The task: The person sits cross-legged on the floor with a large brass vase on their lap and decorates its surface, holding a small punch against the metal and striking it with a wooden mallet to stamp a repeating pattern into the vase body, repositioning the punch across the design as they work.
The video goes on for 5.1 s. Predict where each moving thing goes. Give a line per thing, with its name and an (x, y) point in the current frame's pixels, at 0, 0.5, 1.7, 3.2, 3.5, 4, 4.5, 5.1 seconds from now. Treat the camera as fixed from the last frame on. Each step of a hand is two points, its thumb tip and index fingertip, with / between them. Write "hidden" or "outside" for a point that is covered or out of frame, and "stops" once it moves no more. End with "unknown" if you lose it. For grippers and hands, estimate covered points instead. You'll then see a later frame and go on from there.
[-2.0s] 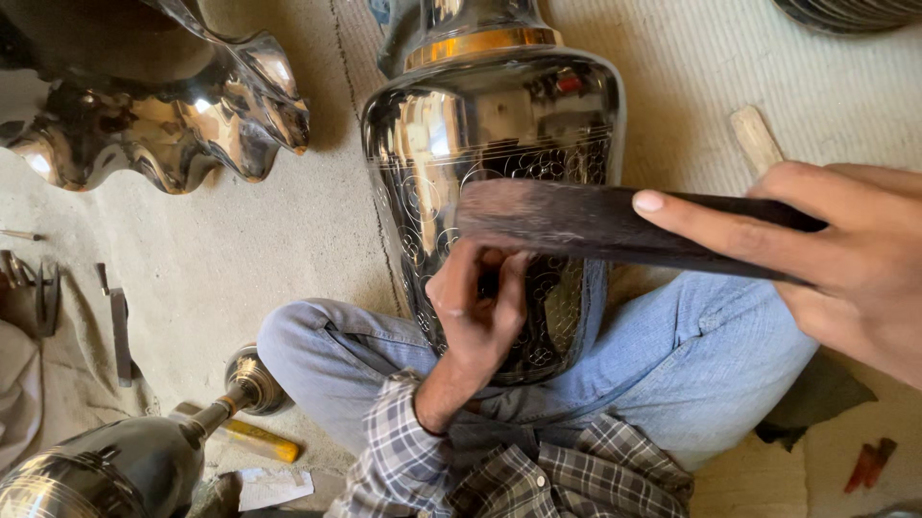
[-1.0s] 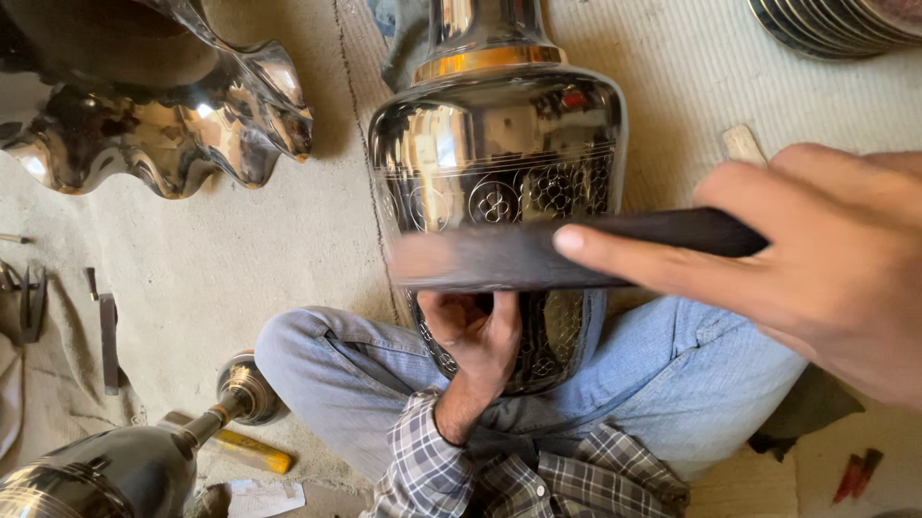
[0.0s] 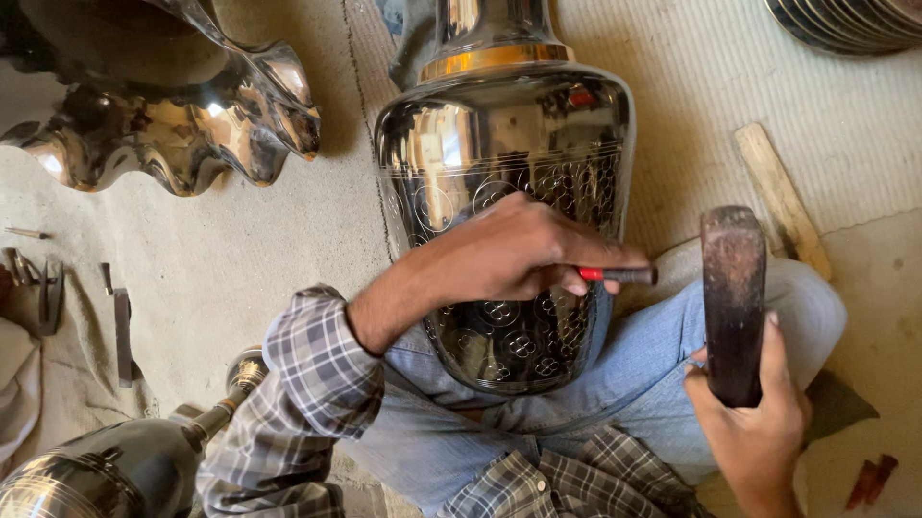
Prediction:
dark wooden mallet stick: (733, 305) (770, 335) (676, 241) (680, 184) (686, 237) (787, 326) (768, 351) (741, 312)
small metal punch with red band: (611, 273) (605, 286) (547, 250) (550, 232) (565, 243) (614, 283) (606, 272) (611, 274)
left hand: (589, 283)/(641, 262) (568, 283)/(636, 275) (539, 257)/(549, 221) (551, 251)/(546, 212) (562, 259)/(577, 215) (580, 287)/(647, 273) (563, 274)/(634, 265) (560, 263)/(622, 259)
right hand: (698, 370)/(771, 313) (691, 383)/(807, 346) (739, 309)/(744, 229) (752, 271)/(707, 165) (751, 297)/(756, 206) (700, 379)/(822, 340) (719, 379)/(838, 370) (725, 363)/(808, 318)

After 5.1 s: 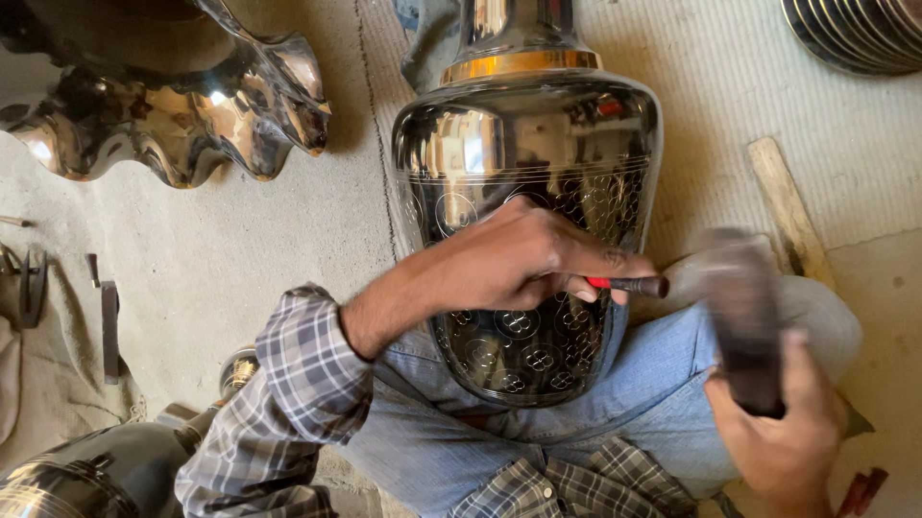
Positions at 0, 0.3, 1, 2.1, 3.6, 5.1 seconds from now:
dark wooden mallet stick: (745, 324) (769, 247) (688, 203) (713, 307) (709, 229) (701, 130)
small metal punch with red band: (622, 283) (592, 253) (546, 232) (620, 266) (530, 227) (496, 244)
left hand: (570, 271)/(634, 270) (563, 262)/(605, 240) (556, 247)/(539, 201) (575, 263)/(640, 255) (546, 244)/(540, 195) (526, 249)/(490, 228)
right hand: (726, 374)/(813, 333) (751, 331)/(801, 249) (785, 280)/(780, 228) (694, 376)/(772, 310) (727, 299)/(764, 210) (753, 245)/(739, 170)

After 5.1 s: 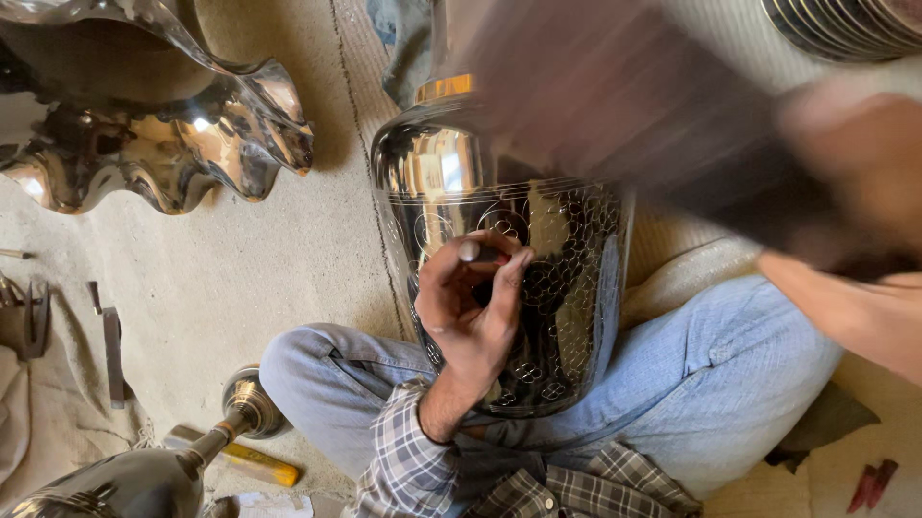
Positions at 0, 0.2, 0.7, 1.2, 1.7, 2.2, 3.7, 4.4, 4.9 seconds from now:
dark wooden mallet stick: (684, 129) (627, 204) (698, 233) (807, 318) (748, 327) (710, 332) (761, 292) (787, 359) (788, 395)
small metal punch with red band: (484, 255) (511, 250) (573, 242) (619, 282) (629, 280) (622, 293) (615, 255) (619, 308) (627, 292)
left hand: (515, 258)/(477, 240) (527, 253)/(507, 242) (564, 263)/(580, 219) (557, 280)/(636, 272) (596, 296)/(659, 273) (581, 301)/(653, 289) (566, 258)/(631, 236) (582, 315)/(656, 305) (586, 303)/(660, 291)
right hand: (744, 243)/(723, 169) (726, 257)/(668, 188) (758, 305)/(753, 205) (700, 368)/(787, 312) (688, 386)/(798, 340) (690, 386)/(783, 343) (698, 363)/(772, 300) (666, 385)/(784, 362) (687, 386)/(839, 393)

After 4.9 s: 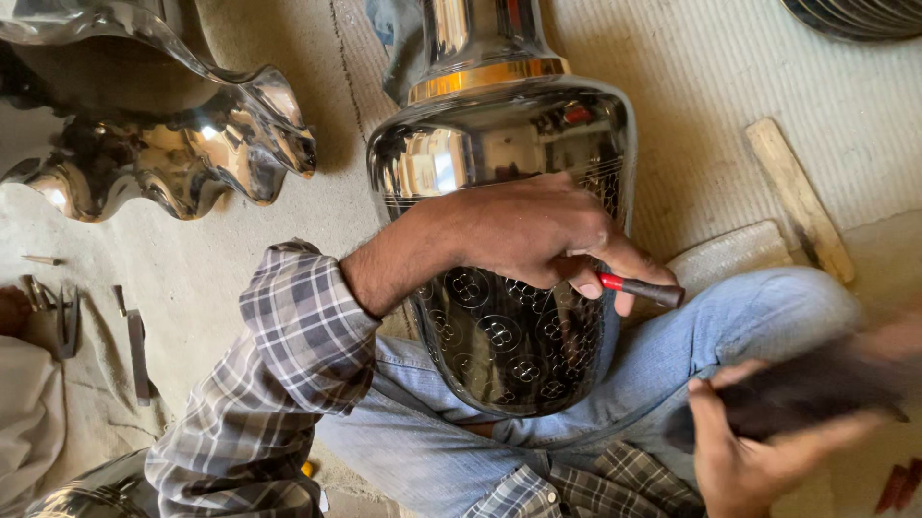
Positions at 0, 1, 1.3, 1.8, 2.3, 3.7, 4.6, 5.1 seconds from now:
dark wooden mallet stick: (807, 391) (874, 318) (893, 381) (786, 294) (758, 352) (718, 297) (629, 257) (759, 246)
small metal punch with red band: (634, 288) (562, 241) (569, 246) (611, 267) (626, 311) (606, 262) (594, 262) (587, 261)
left hand: (592, 300)/(667, 286) (562, 265)/(567, 211) (557, 268)/(575, 216) (579, 271)/(626, 255) (591, 324)/(655, 309) (554, 271)/(620, 248) (528, 284)/(509, 264) (568, 273)/(592, 235)
right hand: (701, 383)/(861, 389) (773, 350)/(845, 331) (818, 349)/(838, 361) (716, 365)/(772, 310) (686, 397)/(787, 366) (723, 362)/(794, 290) (760, 299)/(643, 234) (788, 307)/(825, 247)

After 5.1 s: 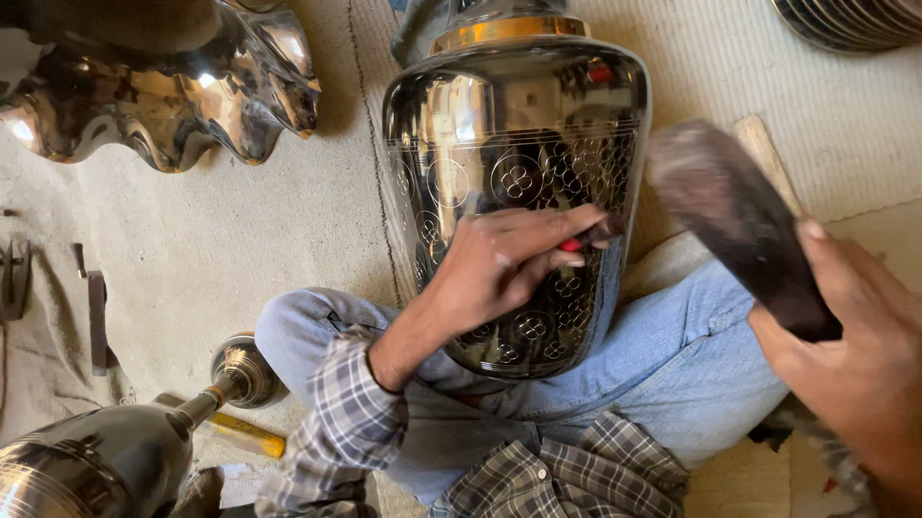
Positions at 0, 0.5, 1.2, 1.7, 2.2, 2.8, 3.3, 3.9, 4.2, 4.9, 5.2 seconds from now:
dark wooden mallet stick: (745, 230) (695, 321) (740, 335) (787, 348) (698, 265) (597, 228) (602, 245) (815, 322) (844, 410) (753, 336) (822, 367)
small metal punch with red band: (585, 237) (613, 272) (627, 271) (622, 283) (596, 244) hidden hidden (612, 229) (622, 244) (640, 264) (635, 284)
left hand: (564, 250)/(592, 211) (579, 268)/(636, 260) (594, 284)/(660, 267) (585, 286)/(648, 279) (542, 256)/(610, 228) (519, 257)/(507, 235) (516, 262)/(477, 238) (595, 248)/(634, 209) (599, 256)/(651, 232) (603, 276)/(672, 267) (598, 292)/(669, 289)
right hand: (767, 289)/(806, 230) (683, 372)/(754, 324) (674, 385)/(771, 343) (672, 380)/(777, 344) (718, 330)/(774, 248) (740, 251)/(635, 202) (759, 272)/(624, 222) (711, 361)/(756, 348) (740, 367)/(786, 365) (682, 365)/(774, 336) (702, 363)/(843, 361)

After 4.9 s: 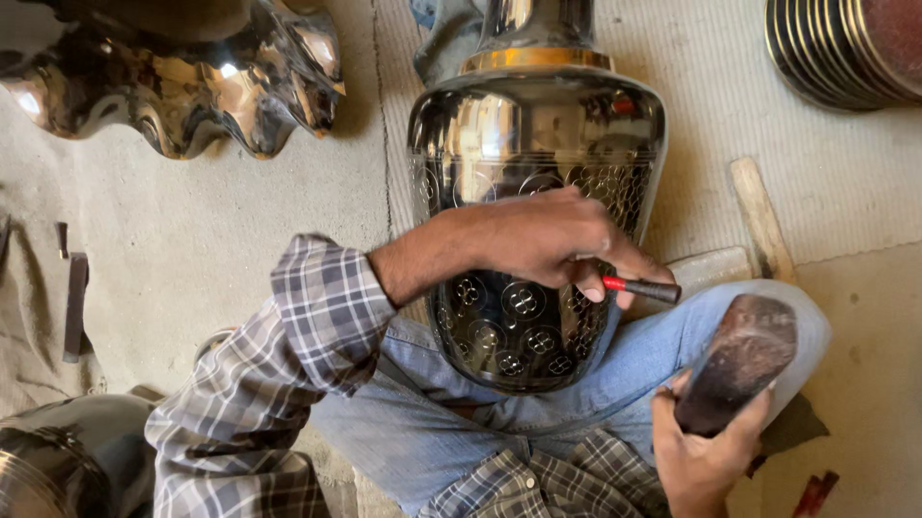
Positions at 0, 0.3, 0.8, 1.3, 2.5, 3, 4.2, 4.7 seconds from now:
dark wooden mallet stick: (736, 366) (799, 398) (813, 411) (782, 296) (629, 203) (638, 230) (866, 296) (877, 124)
small metal punch with red band: (637, 288) (632, 307) (635, 298) (617, 262) (503, 255) hidden (608, 242) (556, 231)
left hand: (600, 297)/(668, 293) (595, 312)/(664, 314) (602, 301)/(672, 293) (583, 265)/(635, 249) (535, 262)/(490, 241) (537, 264)/(519, 245) (579, 258)/(628, 216) (556, 247)/(557, 197)
right hand: (666, 389)/(756, 366) (686, 389)/(818, 394) (715, 388)/(850, 401) (714, 344)/(784, 305) (756, 226)/(634, 181) (763, 263)/(665, 211) (758, 299)/(797, 248) (809, 226)/(839, 216)

